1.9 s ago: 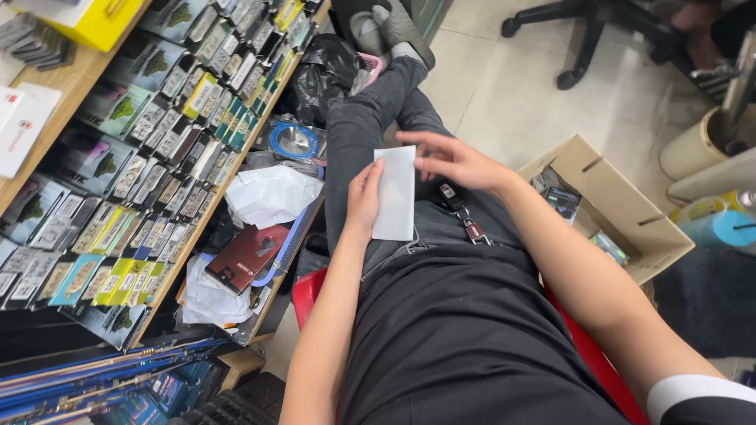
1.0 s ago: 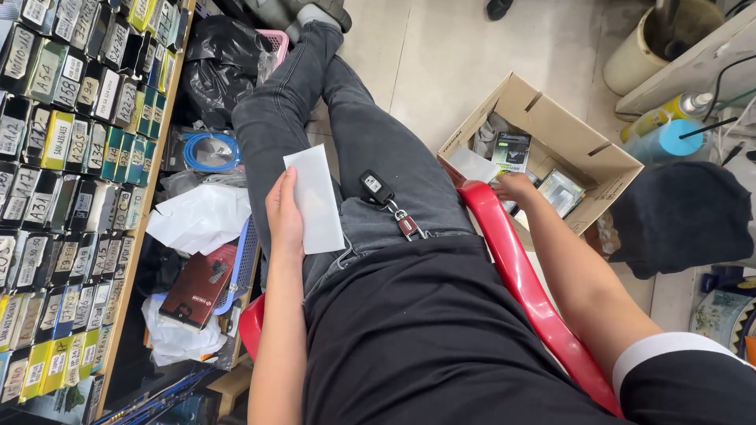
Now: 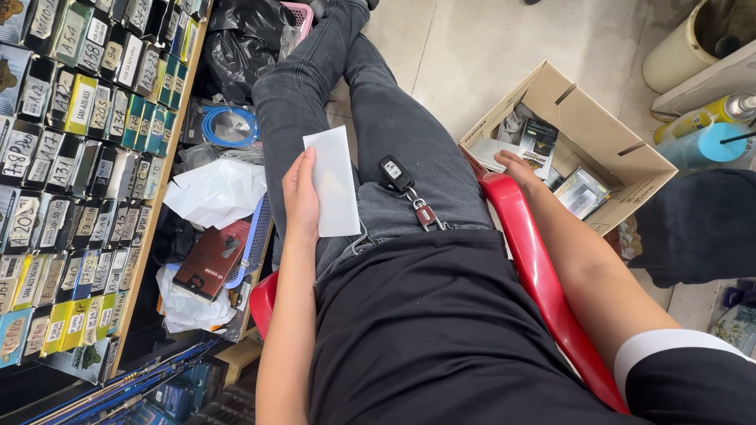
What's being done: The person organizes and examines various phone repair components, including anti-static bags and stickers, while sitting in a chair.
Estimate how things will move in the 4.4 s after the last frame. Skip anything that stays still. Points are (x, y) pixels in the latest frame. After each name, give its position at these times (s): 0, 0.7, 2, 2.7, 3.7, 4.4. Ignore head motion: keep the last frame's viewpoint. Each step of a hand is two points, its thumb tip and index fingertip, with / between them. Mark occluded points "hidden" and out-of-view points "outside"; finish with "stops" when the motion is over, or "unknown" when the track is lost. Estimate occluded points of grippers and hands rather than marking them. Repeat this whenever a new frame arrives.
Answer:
stack of white screen protector sleeves: (333, 183) (337, 180) (304, 170) (310, 171) (310, 175) (175, 198)
white screen protector sleeve: (494, 155) (579, 83) hidden hidden hidden hidden
black screen protector box: (537, 146) (537, 146) (537, 146) (533, 147) (522, 131) (336, 225)
left hand: (312, 148)/(327, 157) (319, 154)/(329, 148) (261, 147)/(324, 145) (267, 150)/(327, 143) (278, 153)/(291, 112) (77, 193)/(69, 87)
right hand: (493, 154)/(503, 152) (606, 90)/(608, 84) (514, 54)/(515, 54) (525, 178)/(534, 178) (573, 101)/(568, 92) (356, 191)/(365, 174)

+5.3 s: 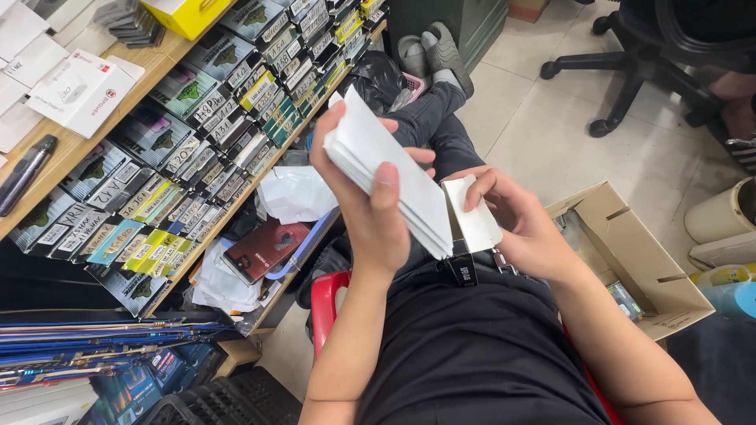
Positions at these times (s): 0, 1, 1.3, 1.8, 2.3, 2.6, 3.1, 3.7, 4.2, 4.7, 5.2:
stack of white screen protector sleeves: (390, 175) (417, 166) (404, 174) (411, 174) (472, 175) (465, 191) hidden hidden hidden hidden hidden
black screen protector box: (465, 238) (462, 247) (466, 246) (464, 248) (475, 236) (480, 230) (482, 216) (480, 217) (479, 217) (477, 220) (475, 222)
left hand: (390, 166)/(342, 113) (437, 189)/(375, 97) (417, 191)/(360, 110) (439, 192)/(397, 127) (494, 193)/(480, 158) (493, 220)/(470, 136) (493, 230)/(484, 174) (490, 225)/(480, 177) (492, 201)/(477, 174) (458, 170)/(465, 169) (453, 166)/(464, 167)
right hand: (475, 219)/(469, 211) (464, 228)/(462, 222) (464, 224)/(466, 218) (460, 223)/(463, 217) (488, 197)/(492, 188) (489, 198)/(493, 183) (508, 172)/(481, 158) (487, 178)/(475, 175) (494, 172)/(478, 171) (486, 179)/(479, 179) (491, 176)/(475, 176)

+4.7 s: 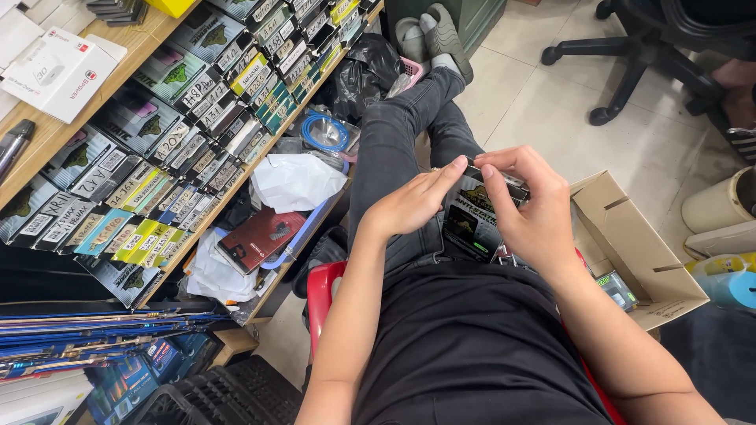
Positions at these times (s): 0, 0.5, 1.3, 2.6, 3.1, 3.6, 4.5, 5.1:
black screen protector box: (478, 211) (477, 213) (474, 213) (412, 151) (317, 188) (156, 315) (108, 293) (108, 293)
left hand: (459, 158)/(465, 158) (453, 154)/(464, 155) (442, 165)/(453, 170) (317, 142)/(368, 144) (303, 209)/(313, 198) (162, 338)/(164, 324) (124, 344)/(126, 316) (116, 308)/(151, 304)
right hand: (487, 168)/(480, 168) (493, 165)/(476, 165) (494, 177)/(459, 166) (447, 156)/(453, 151) (497, 136)/(492, 139) (607, 184)/(595, 177) (594, 277)/(600, 275) (585, 302)/(606, 290)

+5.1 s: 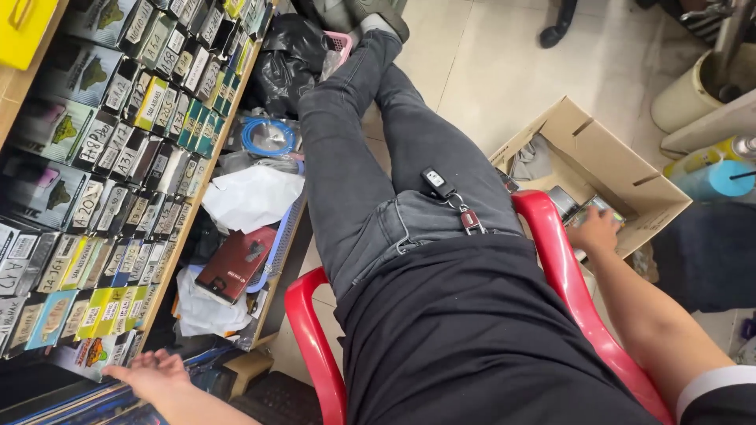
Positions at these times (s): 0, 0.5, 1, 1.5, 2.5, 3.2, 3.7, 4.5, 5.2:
silver anti-static screen protector box: (594, 218) (602, 221) (612, 220) (567, 131) (376, 130) (370, 138) (371, 136) (374, 137) (383, 140)
left hand: (103, 374)/(139, 359) (240, 259)/(268, 264) (288, 194)/(292, 181) (343, 168)/(351, 168) (326, 134)/(324, 132) (322, 137)/(323, 136) (321, 137)/(323, 130) (324, 141)/(327, 122) (327, 139)/(331, 122)
right hand: (570, 228)/(588, 210) (560, 240)/(563, 221) (579, 222)/(573, 222) (570, 133)/(600, 134) (424, 101)/(423, 102) (414, 122)/(410, 104) (416, 116)/(414, 107) (413, 114)/(419, 117) (405, 124)/(409, 123)

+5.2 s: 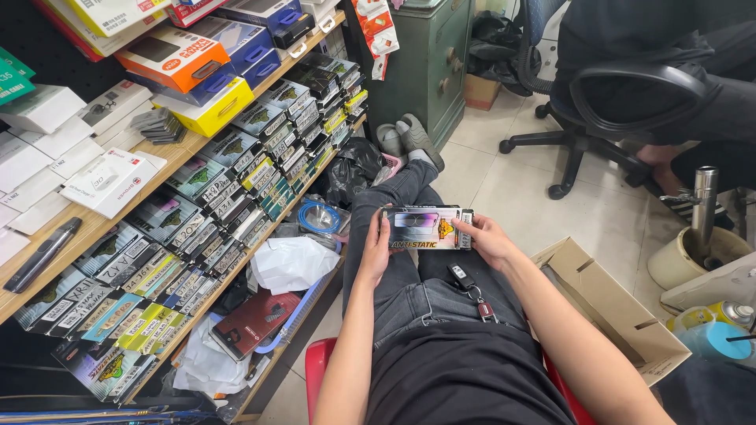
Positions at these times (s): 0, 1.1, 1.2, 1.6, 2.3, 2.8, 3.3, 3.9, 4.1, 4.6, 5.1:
silver anti-static screen protector box: (425, 229) (430, 222) (432, 223) (442, 221) (435, 221) (440, 224) (437, 225) (405, 227) (392, 228) (407, 220) (399, 223)
left hand: (381, 219)/(386, 209) (454, 247)/(408, 185) (454, 247)/(400, 184) (462, 241)/(429, 183) (458, 240)/(426, 190) (461, 244)/(432, 196) (457, 240)/(427, 196) (364, 207)/(362, 202) (346, 214)/(357, 214) (370, 205)/(361, 197) (356, 211)/(362, 214)
right hand: (446, 219)/(448, 221) (446, 220)/(438, 227) (446, 220)/(440, 229) (454, 214)/(441, 225) (460, 217)/(447, 222) (463, 215)/(446, 223) (459, 214)/(441, 223) (459, 213)/(433, 211) (436, 245)/(428, 208) (447, 226)/(435, 207) (449, 220)/(436, 205)

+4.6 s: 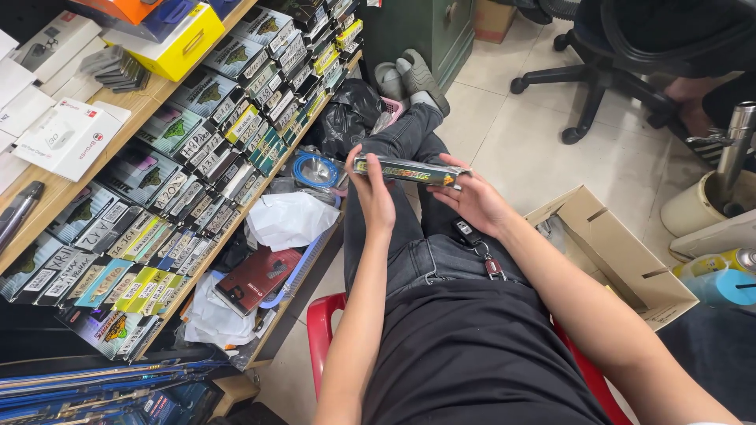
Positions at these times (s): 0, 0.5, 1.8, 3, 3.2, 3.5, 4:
silver anti-static screen protector box: (409, 171) (400, 174) (451, 165) (428, 175) (431, 175) (432, 168) (438, 175)
left hand: (366, 155)/(357, 146) (352, 162)/(359, 165) (479, 189)/(444, 132) (448, 175)/(409, 132) (443, 179)/(406, 136) (435, 163)/(390, 122) (457, 176)/(405, 124)
right hand: (452, 177)/(439, 155) (454, 170)/(440, 152) (460, 165)/(457, 169) (449, 182)/(440, 187) (447, 178)/(438, 182) (462, 167)/(453, 171) (453, 172)/(446, 176)

